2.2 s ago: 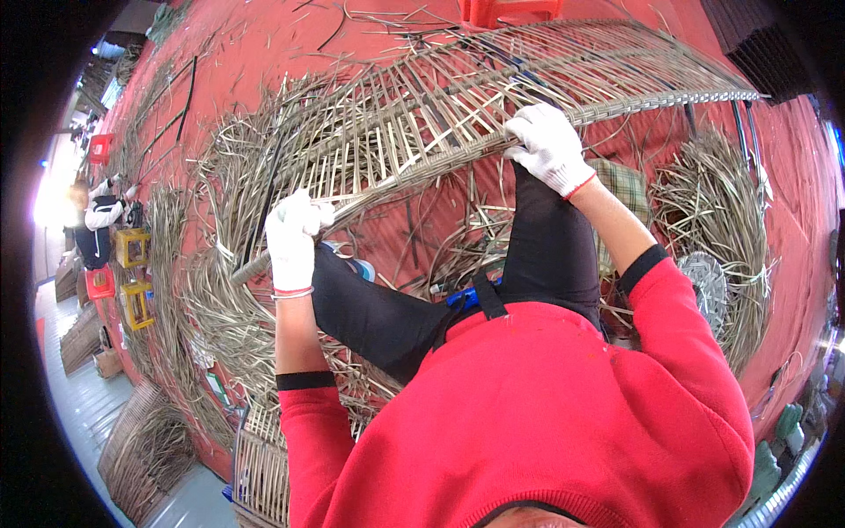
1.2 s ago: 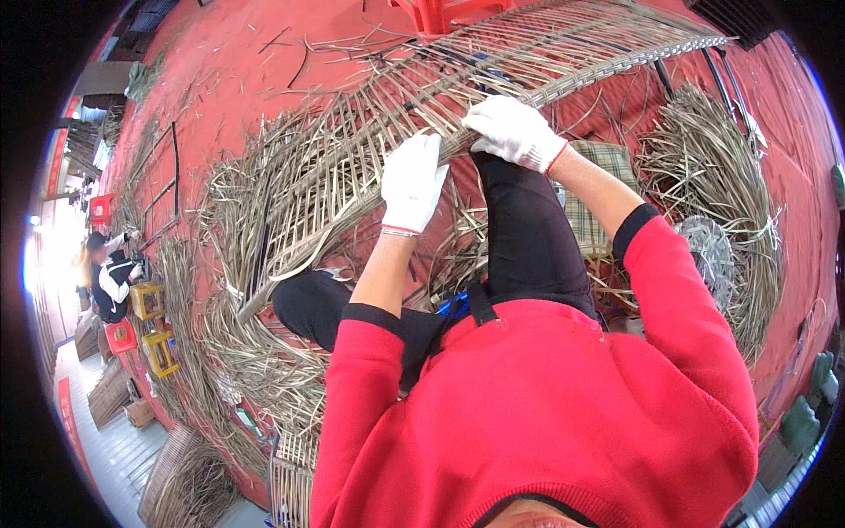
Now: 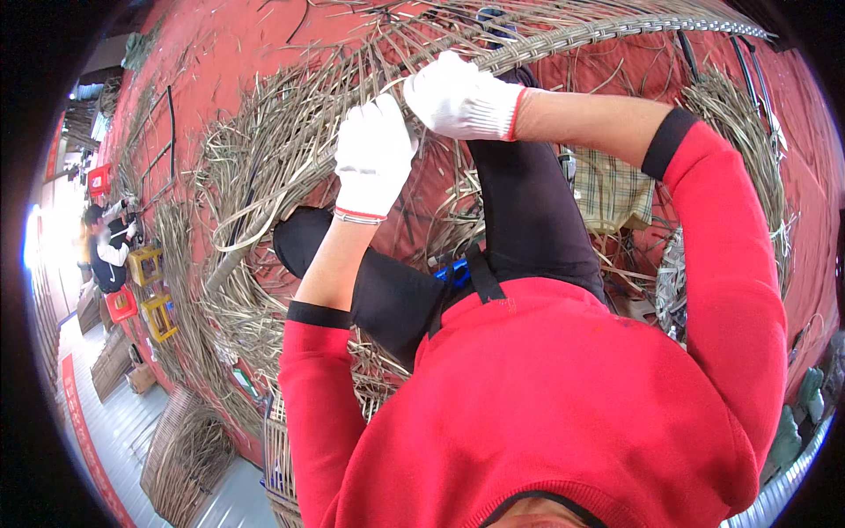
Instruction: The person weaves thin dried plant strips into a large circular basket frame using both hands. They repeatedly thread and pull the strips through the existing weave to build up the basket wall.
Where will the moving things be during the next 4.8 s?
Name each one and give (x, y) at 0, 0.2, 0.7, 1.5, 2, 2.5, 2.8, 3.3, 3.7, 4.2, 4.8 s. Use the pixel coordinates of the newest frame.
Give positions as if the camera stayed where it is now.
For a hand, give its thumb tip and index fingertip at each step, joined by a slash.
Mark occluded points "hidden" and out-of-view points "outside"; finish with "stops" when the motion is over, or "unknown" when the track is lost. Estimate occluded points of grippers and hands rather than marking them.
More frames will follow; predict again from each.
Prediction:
woven wicker panel frame: (416, 50) (404, 56) (412, 52) (425, 53) (443, 37) (463, 33) (463, 34) (468, 32) (462, 33) (463, 29) (489, 24)
left hand: (401, 124)/(385, 109) (402, 124)/(386, 115) (422, 116)/(410, 87) (452, 86)/(440, 87) (441, 95)/(431, 82) (490, 84)/(483, 73) (500, 81)/(493, 80) (484, 90)/(471, 54) (494, 87)/(477, 59) (533, 77)/(511, 54) (528, 80)/(504, 53)
right hand: (425, 105)/(423, 96) (425, 112)/(425, 100) (479, 82)/(468, 63) (476, 79)/(476, 60) (478, 75)/(479, 61) (517, 68)/(511, 50) (513, 69)/(515, 53) (558, 61)/(542, 22) (547, 68)/(540, 32) (551, 65)/(538, 35) (597, 51)/(593, 15)

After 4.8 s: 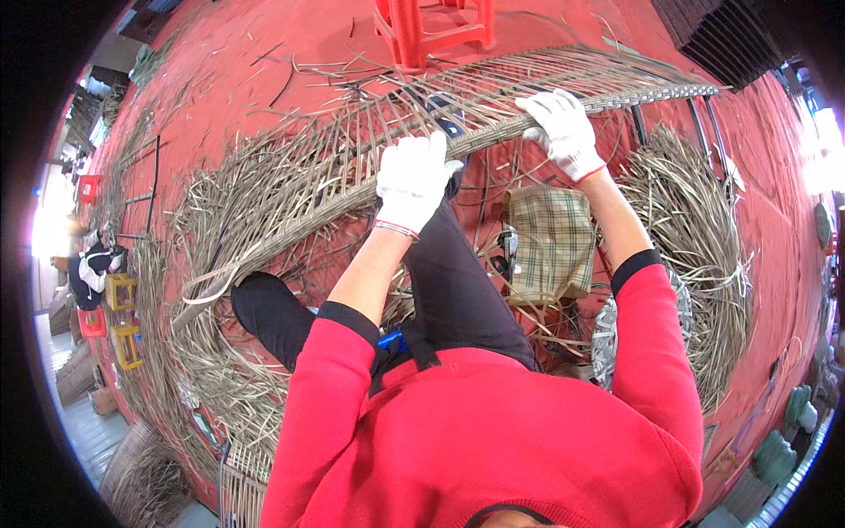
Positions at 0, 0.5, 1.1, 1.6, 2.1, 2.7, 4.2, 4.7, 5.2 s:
woven wicker panel frame: (422, 116) (380, 124) (316, 173) (314, 165) (325, 161) (314, 170) (368, 175) (298, 219) (297, 225)
thin dried weaving strip: (211, 290) (211, 290) (237, 272) (272, 260) (292, 240) (277, 253) (275, 274) (370, 232) (379, 239)
left hand: (454, 168)/(434, 143) (441, 170)/(425, 139) (267, 251)/(261, 244) (255, 256)/(252, 247) (244, 233)/(249, 271) (221, 232)/(233, 254) (217, 300)/(198, 284) (339, 294)/(326, 279) (380, 266)/(391, 255)
right hand: (523, 133)/(518, 98) (521, 134)/(514, 104) (393, 195)/(376, 168) (417, 185)/(402, 168) (428, 187)/(412, 173) (423, 186)/(407, 170) (533, 144)/(507, 125) (424, 204)/(389, 173) (373, 175)/(368, 173)

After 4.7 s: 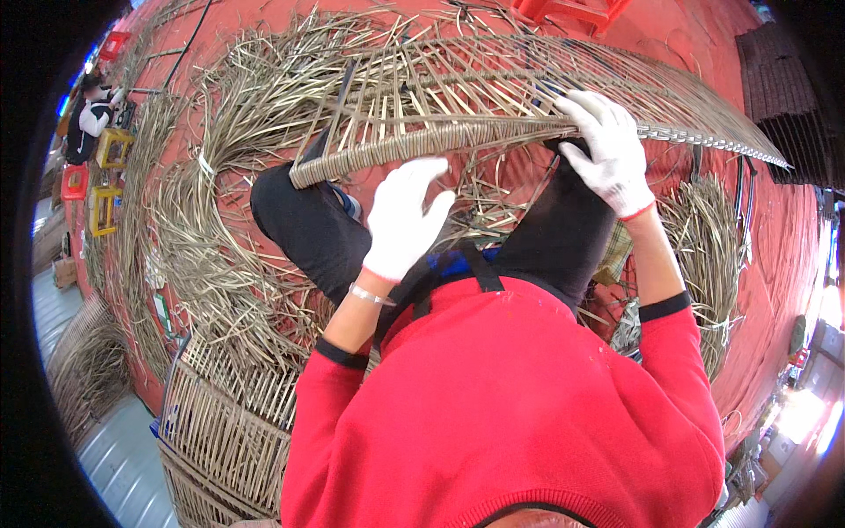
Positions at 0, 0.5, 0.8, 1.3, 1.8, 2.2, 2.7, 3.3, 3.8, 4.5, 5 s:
woven wicker panel frame: (502, 86) (510, 91) (538, 85) (538, 85) (538, 85) (526, 77) (514, 73) (515, 73) (501, 70) (502, 70) (488, 71)
thin dried weaving strip: (508, 140) (515, 151) (471, 92) (419, 47) (463, 20) (480, 32) (493, 96) (497, 97) (443, 74) (452, 99) (413, 105)
thin dried weaving strip: hidden (554, 99) (596, 95) (681, 156) (598, 175) stops
left hand: (446, 189)/(438, 166) (500, 177)/(506, 172) (435, 149)/(425, 145) (304, 3)/outside outside (477, 77)/(470, 65) (479, 108)/(478, 98) (472, 85)/(473, 87) (426, 70)/(415, 67) (443, 106)/(435, 104) (395, 106)/(395, 105)
right hand: (573, 141)/(565, 99) (549, 92)/(542, 87) (646, 56)/(641, 62) (747, 170)/(753, 177) (519, 58)/(497, 50) (505, 81)/(507, 85) (504, 109)/(501, 111) (508, 101)/(504, 102) (449, 78)/(454, 90) (458, 97)/(464, 100) (435, 111)/(441, 111)

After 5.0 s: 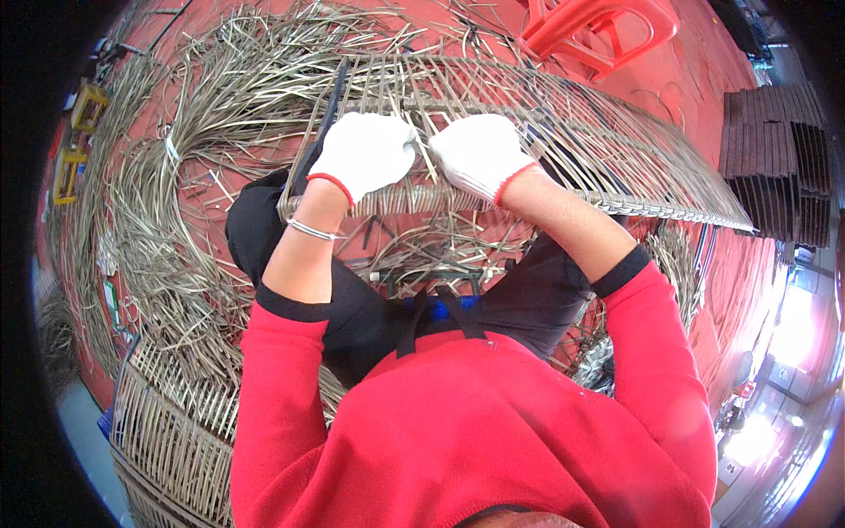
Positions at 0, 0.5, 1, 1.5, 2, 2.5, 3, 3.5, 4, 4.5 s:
woven wicker panel frame: (508, 121) (509, 125) (527, 135) (548, 146) (517, 134) (516, 135) (506, 131) (517, 135) (516, 135) (489, 132)
thin dried weaving strip: (422, 143) (424, 143) (411, 153) (371, 152) (353, 154) (350, 148) (290, 165) (292, 157) (259, 187) (274, 233)
left hand: (402, 139)/(400, 136) (404, 151)/(415, 153) (407, 165)/(414, 147) (346, 119)/(350, 102) (341, 159)/(339, 152) (340, 151)/(334, 142) (273, 156)/(269, 149) (284, 158)/(296, 149) (210, 172)/(216, 204) (192, 218)/(202, 264)
right hand: (443, 153)/(447, 152) (433, 144)/(438, 149) (421, 166)/(414, 170) (401, 154)/(392, 139) (361, 148)/(371, 142) (355, 151)/(361, 158) (320, 149)/(329, 147) (295, 165)/(298, 165) (386, 202)/(387, 145) (407, 213)/(414, 179)

